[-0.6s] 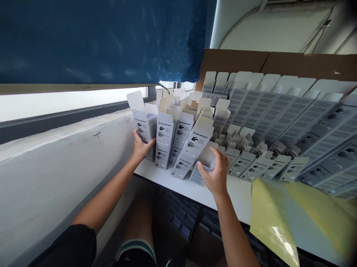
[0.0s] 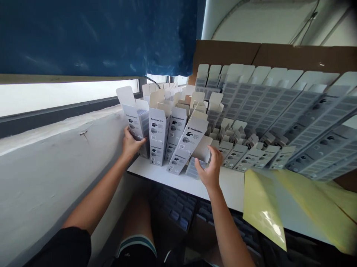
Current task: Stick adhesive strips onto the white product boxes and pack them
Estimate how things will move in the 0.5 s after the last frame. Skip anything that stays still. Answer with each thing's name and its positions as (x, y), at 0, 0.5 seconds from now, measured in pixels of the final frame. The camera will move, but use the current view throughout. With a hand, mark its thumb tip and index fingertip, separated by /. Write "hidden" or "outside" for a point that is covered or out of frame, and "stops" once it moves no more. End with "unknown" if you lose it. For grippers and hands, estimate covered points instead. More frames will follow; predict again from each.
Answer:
tall white product box with open flap: (137, 128) (130, 134)
left hand: (146, 139)/(131, 126) (140, 146)/(122, 131)
right hand: (197, 158)/(204, 146) (196, 161)/(198, 156)

